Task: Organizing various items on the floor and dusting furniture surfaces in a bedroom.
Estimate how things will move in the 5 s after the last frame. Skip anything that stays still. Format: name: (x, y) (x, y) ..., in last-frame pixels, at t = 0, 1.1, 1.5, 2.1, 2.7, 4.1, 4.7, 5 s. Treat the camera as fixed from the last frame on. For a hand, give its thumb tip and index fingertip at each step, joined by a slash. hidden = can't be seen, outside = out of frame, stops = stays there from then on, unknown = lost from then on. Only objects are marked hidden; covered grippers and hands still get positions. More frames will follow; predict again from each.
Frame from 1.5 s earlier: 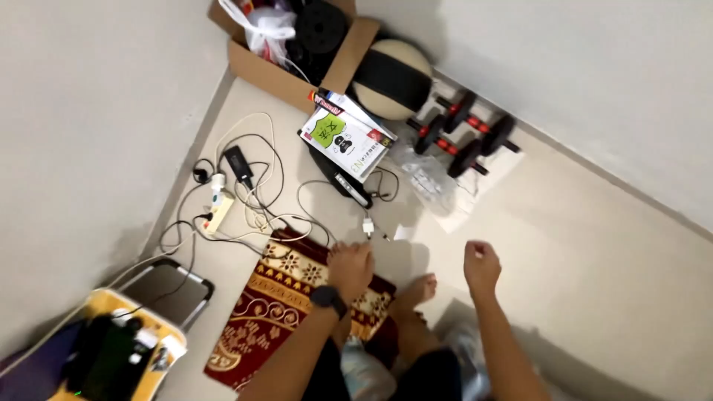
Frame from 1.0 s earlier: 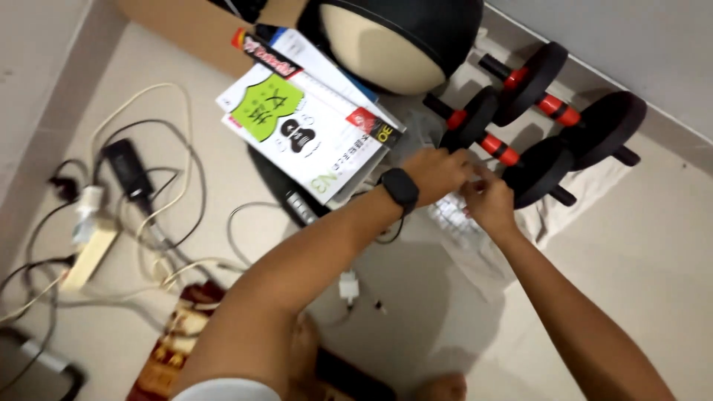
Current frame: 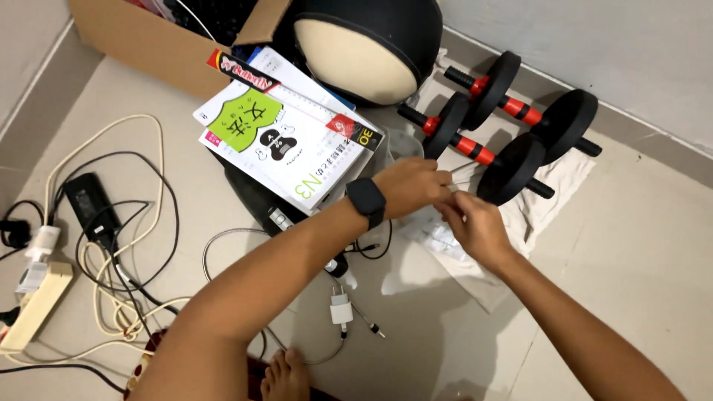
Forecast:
clear plastic zip bag: (437, 232) (444, 200) (456, 195) (443, 202) (415, 197) stops
stack of books with a ruler: (290, 131) (290, 131) (290, 131) (320, 135) (306, 135) stops
black handheld vacuum: (267, 212) (267, 212) (267, 212) (267, 212) (267, 212) (180, 204) (134, 130) (137, 116)
left hand: (435, 200)/(442, 201) (399, 137)/(410, 136) (407, 134)/(405, 122) (274, 87)/(280, 77) (230, 71)/(228, 66) (233, 219)/(191, 209) (185, 133)/(150, 138) (189, 123)/(154, 126)
right hand: (439, 208)/(446, 208) (489, 216)/(491, 218) (526, 181)/(533, 195) (484, 193)/(490, 191) (357, 99)/(373, 67) (319, 118)/(321, 74) (298, 105)/(308, 67) (296, 104)/(302, 66)

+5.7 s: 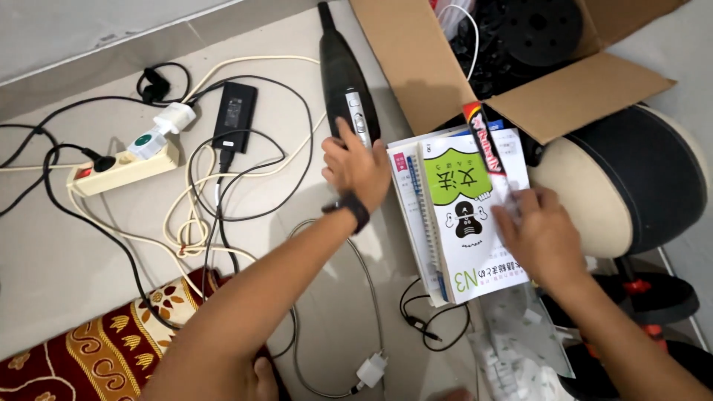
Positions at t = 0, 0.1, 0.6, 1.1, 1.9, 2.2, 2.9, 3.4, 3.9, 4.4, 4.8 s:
stack of books with a ruler: (463, 215) (461, 214) (461, 213) (465, 216) (460, 217) (462, 211) (453, 213) (441, 218) (454, 219) (454, 222) (449, 242)
left hand: (382, 146)/(343, 117) (400, 163)/(362, 136) (444, 217)/(439, 199) (447, 223)/(445, 205) (438, 229)/(437, 214) (440, 220)/(433, 211) (425, 210)/(426, 202) (385, 196)/(410, 206) (405, 198)/(441, 209) (403, 201)/(419, 213) (400, 221)/(421, 232)
right hand: (497, 210)/(517, 192) (499, 211)/(519, 202) (500, 224)/(539, 212) (497, 231)/(510, 230) (510, 223)/(503, 212) (518, 205)/(491, 217) (500, 211)/(475, 217) (493, 220)/(477, 224) (503, 215)/(482, 219) (505, 222)/(479, 223) (501, 245)/(475, 246)

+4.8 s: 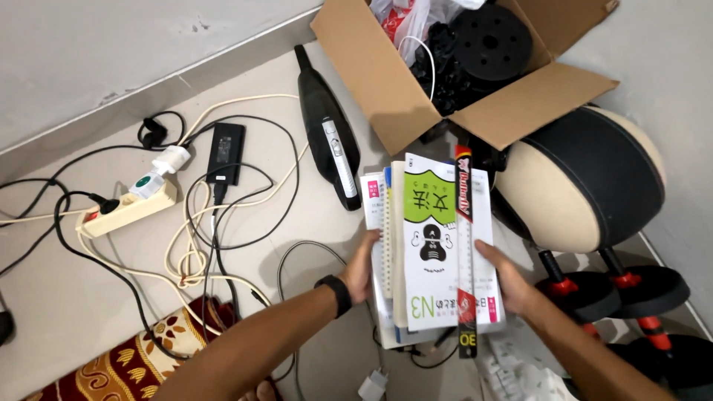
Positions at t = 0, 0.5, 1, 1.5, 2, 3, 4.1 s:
stack of books with a ruler: (432, 247) (436, 254) (567, 37) (528, 38) (526, 30) (530, 41) (496, 84)
left hand: (378, 229)/(403, 239) (348, 223)/(401, 231) (436, 19)/(492, 22) (419, 36)/(461, 31) (426, 18)/(455, 10) (472, 72)/(465, 90) (408, 176)/(404, 177)
right hand: (478, 245)/(458, 249) (497, 256)/(499, 223) outside outside/(558, 2) outside (551, 25)/outside (487, 179)/(485, 172)

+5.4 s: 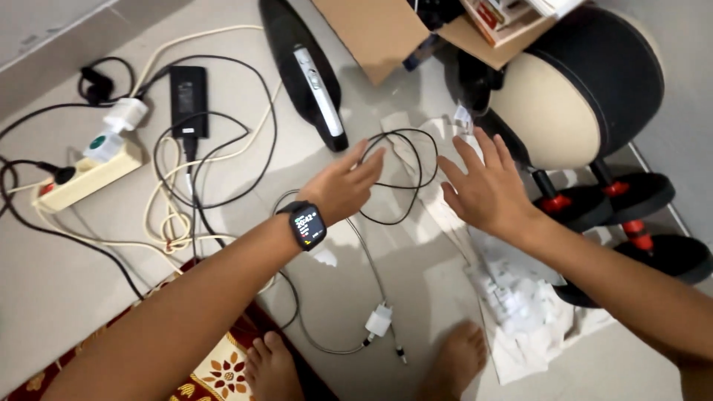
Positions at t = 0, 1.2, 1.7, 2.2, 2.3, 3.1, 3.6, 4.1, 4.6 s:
black handheld vacuum: (305, 69) (305, 69) (305, 69) (305, 69) (305, 69) (305, 69) (319, 50) (332, 72) (332, 72)
short black USB cable: (399, 173) (409, 137) (441, 158) (399, 223) (394, 216) (252, 115) (245, 117) (291, 108) (311, 122)
left hand: (348, 194)/(348, 180) (365, 191)/(354, 162) (394, 184)/(390, 195) (405, 194)/(403, 180) (393, 190)/(394, 172) (239, 93)/(242, 92) (248, 99)/(236, 92) (302, 104)/(292, 98) (309, 103)/(288, 70)
right hand: (446, 188)/(442, 159) (435, 144)/(433, 140) (513, 88)/(517, 94) (405, 198)/(393, 190) (400, 191)/(381, 186) (294, 128)/(290, 118) (302, 89)/(307, 88) (381, 46)/(385, 45) (431, 111)/(437, 109)

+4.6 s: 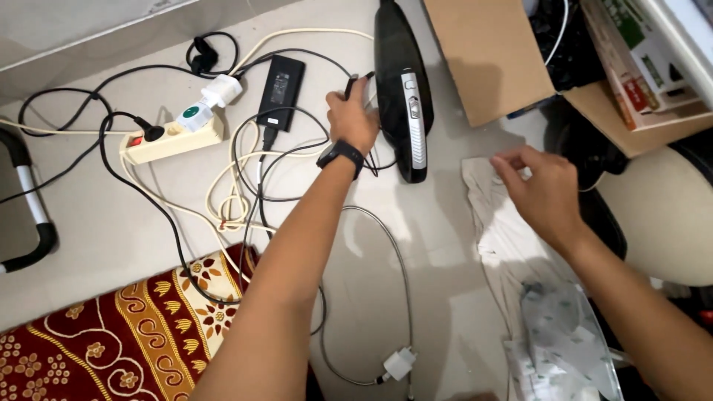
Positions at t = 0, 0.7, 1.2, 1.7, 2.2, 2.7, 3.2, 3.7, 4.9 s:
black handheld vacuum: (403, 89) (421, 92) (422, 89) (423, 88) (412, 88) (400, 105) stops
short black USB cable: (368, 134) (377, 133) (382, 130) (379, 122) (361, 130) stops
white charger with silver cable: (398, 362) (398, 362) (398, 362) (398, 362) (398, 362) (398, 362) (414, 365) (449, 292) (48, 197)
left hand: (371, 114)/(361, 77) (362, 106)/(368, 104) (383, 93)/(383, 92) (369, 82)/(361, 84) (310, 74)/(302, 78) (340, 107)/(319, 115) (345, 145)/(332, 144) (355, 195)/(344, 193) (223, 227)/(260, 209)
right hand: (495, 161)/(503, 160) (430, 135)/(443, 117) (437, 132)/(445, 115) (437, 131)/(447, 112) (419, 136)/(434, 117) (404, 217)/(405, 199) (433, 365)/(409, 358) (474, 292)/(455, 272) (259, 117)/(266, 23)

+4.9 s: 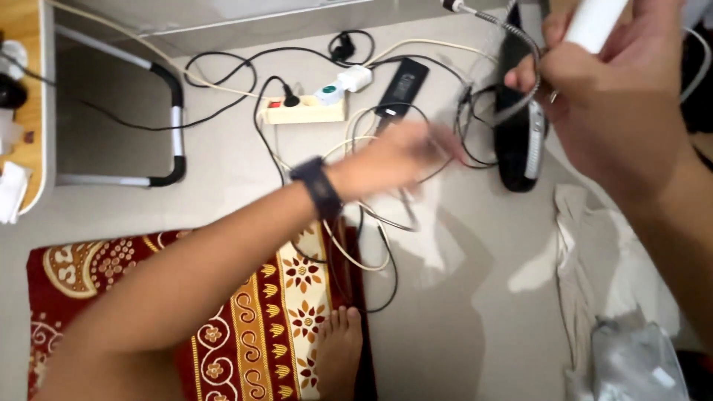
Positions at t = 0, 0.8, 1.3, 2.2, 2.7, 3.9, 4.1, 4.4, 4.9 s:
clear plastic zip bag: (635, 362) (635, 362) (635, 362) (635, 362) (635, 362) (635, 362) (635, 362) (635, 362) (597, 386)
white charger with silver cable: (568, 50) (222, 127) (240, 158) (251, 165) stops
left hand: (441, 149)/(454, 148) (236, 129)/(222, 131) (258, 174)/(233, 167) (305, 186)/(290, 167) outside unknown
right hand: (540, 66)/(582, 7) (351, 178)/(355, 178) (389, 265)/(385, 256) (470, 188)/(469, 166) outside unknown

